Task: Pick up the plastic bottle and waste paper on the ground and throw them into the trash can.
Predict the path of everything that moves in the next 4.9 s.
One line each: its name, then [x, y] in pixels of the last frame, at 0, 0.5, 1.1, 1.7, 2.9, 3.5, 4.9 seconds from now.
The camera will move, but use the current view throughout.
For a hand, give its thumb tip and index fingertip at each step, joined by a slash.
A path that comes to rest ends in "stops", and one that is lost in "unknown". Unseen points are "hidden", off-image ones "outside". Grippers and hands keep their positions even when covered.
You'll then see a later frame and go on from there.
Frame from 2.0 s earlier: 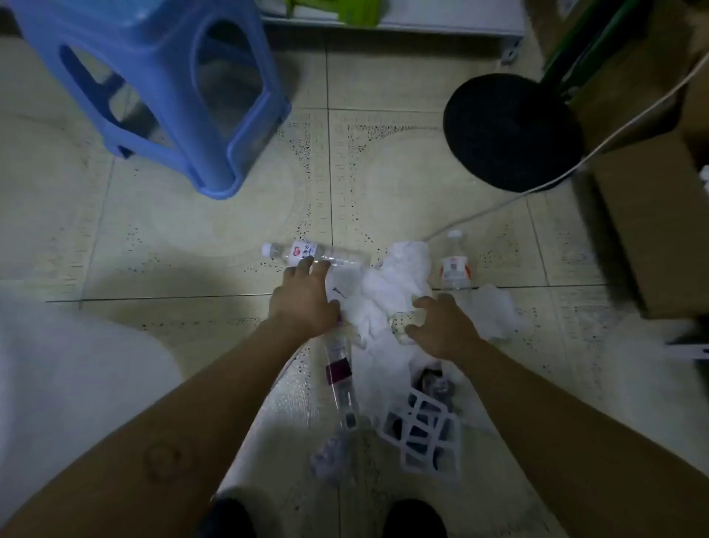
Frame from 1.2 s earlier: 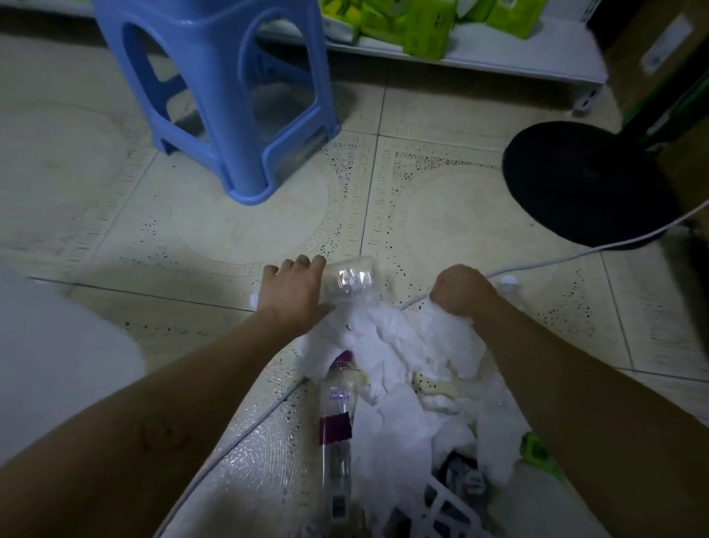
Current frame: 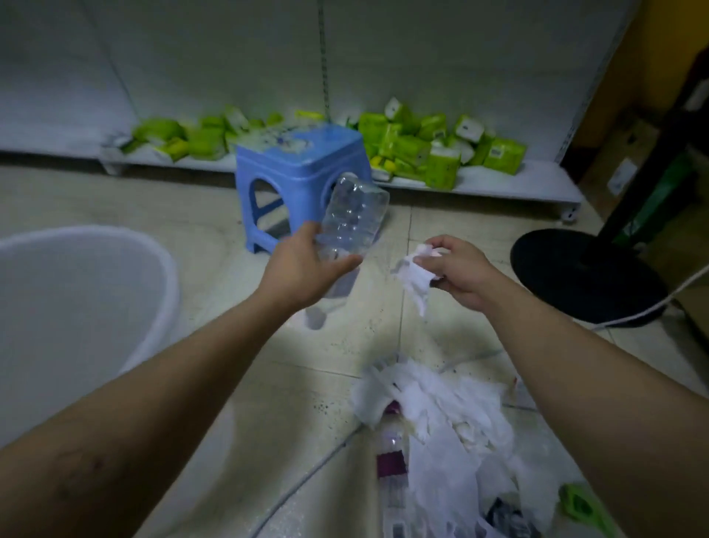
clear bottle with white cap: [343, 238] outside hidden hidden hidden hidden hidden
small crumpled white tissue: [418, 275] [82, 211] hidden hidden hidden hidden hidden
white tissue piece: [371, 397] [371, 397] [371, 397] [371, 397] [328, 412] [286, 302] hidden
crumpled white tissue: [427, 394] [427, 394] [427, 394] [427, 394] [397, 366] [335, 289] hidden
left hand: [362, 254]/[326, 228] [10, 155]/outside [215, 286]/[204, 234] [360, 412]/[356, 387] [310, 367]/[321, 371] [264, 302]/[269, 274] [332, 337]/[336, 296]
right hand: [415, 260]/[420, 251] [94, 215]/[61, 192] [233, 291]/[237, 225] [429, 385]/[430, 359] [389, 359]/[391, 363] [336, 304]/[321, 299] [367, 341]/[376, 292]

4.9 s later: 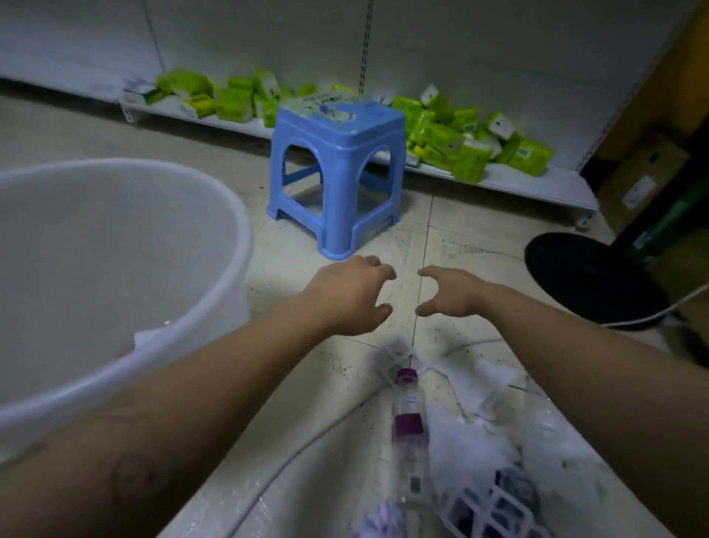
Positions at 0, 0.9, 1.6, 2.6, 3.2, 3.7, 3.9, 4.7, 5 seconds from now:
clear bottle with purple cap and label: [410, 435] [410, 435] [410, 435] [410, 435] [410, 435] [410, 435] [410, 435] [409, 360] [405, 277]
small white plastic grid: [397, 357] [396, 353] [384, 307] [91, 264] hidden hidden hidden hidden hidden
twisted white tissue: [474, 379] [456, 376] [436, 335] outside hidden hidden hidden hidden hidden
large white tissue sheet: [463, 446] [463, 446] [463, 446] [463, 446] [463, 446] [463, 446] [463, 446] [482, 437] [476, 360]
white plastic grid: [487, 512] [487, 512] [487, 512] [487, 512] [487, 512] [487, 512] [487, 512] [487, 512] [451, 437]
left hand: [394, 299]/[395, 264] [399, 380]/[398, 367] [364, 297]/[378, 301] [78, 246]/[97, 209] [371, 267]/[361, 229] [429, 420]/[428, 385] [431, 436]/[425, 392] [423, 382]/[417, 323] [418, 303]/[419, 236]
right hand: [413, 311]/[420, 269] [460, 400]/[456, 387] [447, 331]/[445, 332] [152, 251]/[114, 223] [365, 280]/[376, 215] [484, 412]/[489, 392] [454, 444]/[461, 393] [488, 387]/[470, 397] [467, 338]/[462, 324]

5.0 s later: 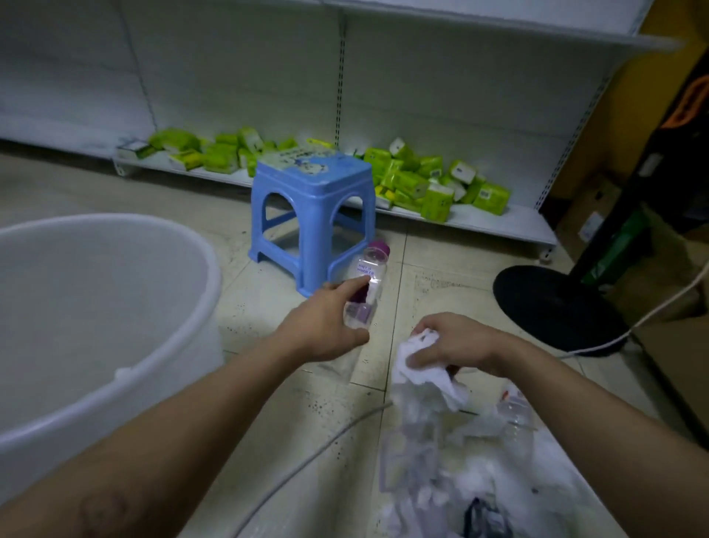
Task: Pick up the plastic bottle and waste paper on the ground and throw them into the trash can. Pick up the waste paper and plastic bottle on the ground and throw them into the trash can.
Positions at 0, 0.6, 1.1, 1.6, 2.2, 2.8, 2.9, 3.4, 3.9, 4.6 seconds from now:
clear bottle with purple cap and label: [356, 307] [241, 241] [253, 260] [250, 245] outside outside stops
large white tissue sheet: [424, 383] [366, 317] [366, 367] [345, 315] [145, 244] [82, 387] stops
white plastic grid: [408, 460] [381, 404] hidden hidden hidden hidden hidden [365, 494] stops
bunch of white tissues: hidden hidden hidden hidden hidden hidden hidden [387, 527] [387, 527] [384, 506]
left hand: [368, 331]/[368, 270] [269, 258]/[279, 198] [278, 275]/[297, 216] [269, 269]/[285, 209] [41, 265]/[54, 208] [170, 277]/[165, 229] [208, 261]/[205, 217] [370, 426]/[375, 382] outside/[381, 476] [352, 491]/[347, 481]
right hand: [414, 362]/[412, 349] [374, 285]/[345, 272] [328, 308]/[356, 319] [338, 273]/[343, 271] [148, 207]/[139, 198] [171, 263]/[177, 199] [221, 245]/[226, 180] [411, 432]/[404, 366] outside/[413, 466] [420, 491]/[415, 479]

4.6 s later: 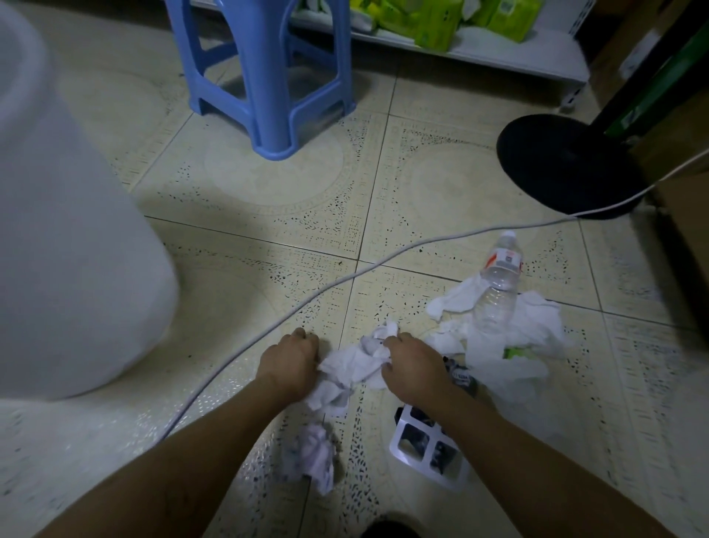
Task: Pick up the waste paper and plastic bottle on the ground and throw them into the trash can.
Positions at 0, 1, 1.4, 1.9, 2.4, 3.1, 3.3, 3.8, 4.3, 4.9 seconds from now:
clear bottle with red and white label: [500, 280] [500, 280] [500, 280] [500, 280] [500, 280] [500, 280] [500, 280] [456, 280] [414, 275] outside
bunch of white tissues: [352, 368] [195, 83] outside outside hidden hidden hidden hidden hidden hidden
triangular white tissue: [456, 297] [456, 297] [456, 297] [456, 297] [456, 297] [456, 297] [456, 297] [404, 291] [371, 259] hidden
left hand: [318, 357]/[313, 348] outside outside outside [286, 136]/[286, 71] [433, 306]/[429, 269] [442, 316]/[451, 272] [389, 310]/[394, 293] [364, 273]/[366, 263] outside
right hand: [389, 355]/[385, 345] [299, 84]/[304, 88] outside outside [351, 181]/[370, 97] [469, 297]/[510, 273] [475, 292]/[530, 288] [442, 317]/[464, 314] [426, 290]/[422, 303] outside/[234, 29]

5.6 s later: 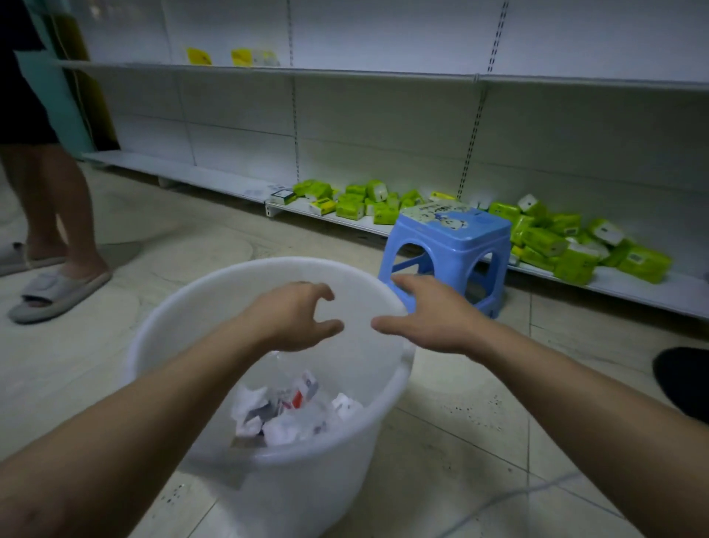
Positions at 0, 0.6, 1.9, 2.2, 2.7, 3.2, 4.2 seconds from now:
small white tissue scrap: hidden hidden outside [560, 497] [523, 428] [387, 255] hidden
white tissue wad: hidden outside outside outside [622, 486] [474, 280] hidden
left hand: [343, 322]/[332, 293] [614, 420]/[596, 367] [583, 525]/[579, 528] [552, 496]/[528, 513] [528, 422]/[513, 426] [391, 259]/[386, 255] [583, 463]/[568, 400]
right hand: [368, 319]/[388, 275] [630, 446]/[640, 388] outside outside [624, 472]/[609, 478] [464, 278]/[456, 273] [571, 410]/[561, 347]

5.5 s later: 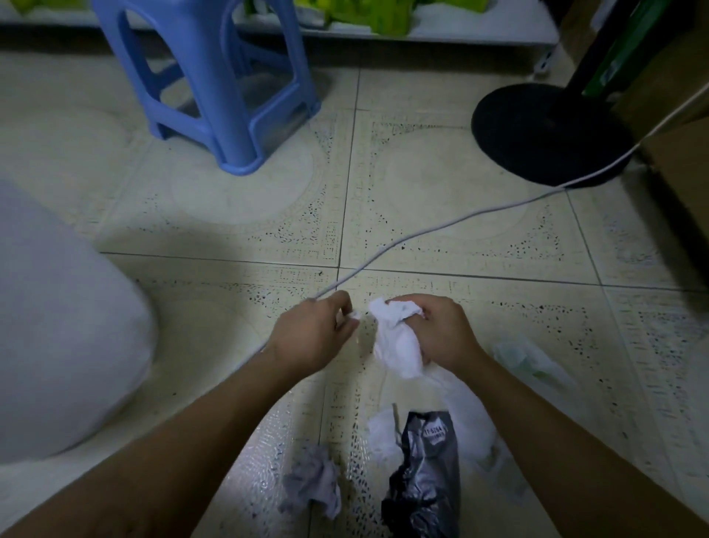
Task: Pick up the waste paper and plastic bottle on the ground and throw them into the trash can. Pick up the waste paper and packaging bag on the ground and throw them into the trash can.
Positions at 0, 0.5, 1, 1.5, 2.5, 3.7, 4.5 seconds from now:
torn white tissue sheet: [397, 336] [154, 24] hidden hidden hidden hidden hidden
tiny white tissue scrap: [350, 316] [127, 52] outside hidden hidden hidden hidden
black and silver packaging bag: [423, 475] [423, 475] [423, 475] [423, 475] [423, 475] [283, 311] outside
green and clear wrapper: [526, 364] [526, 364] [526, 364] [526, 364] [526, 364] [375, 288] hidden
left hand: [360, 312]/[348, 313] [203, 89]/[204, 91] outside outside [442, 446]/[447, 380] [281, 269]/[262, 254] outside
right hand: [397, 320]/[399, 330] [324, 112]/[285, 89] outside outside [492, 373]/[524, 330] [380, 297]/[370, 269] outside

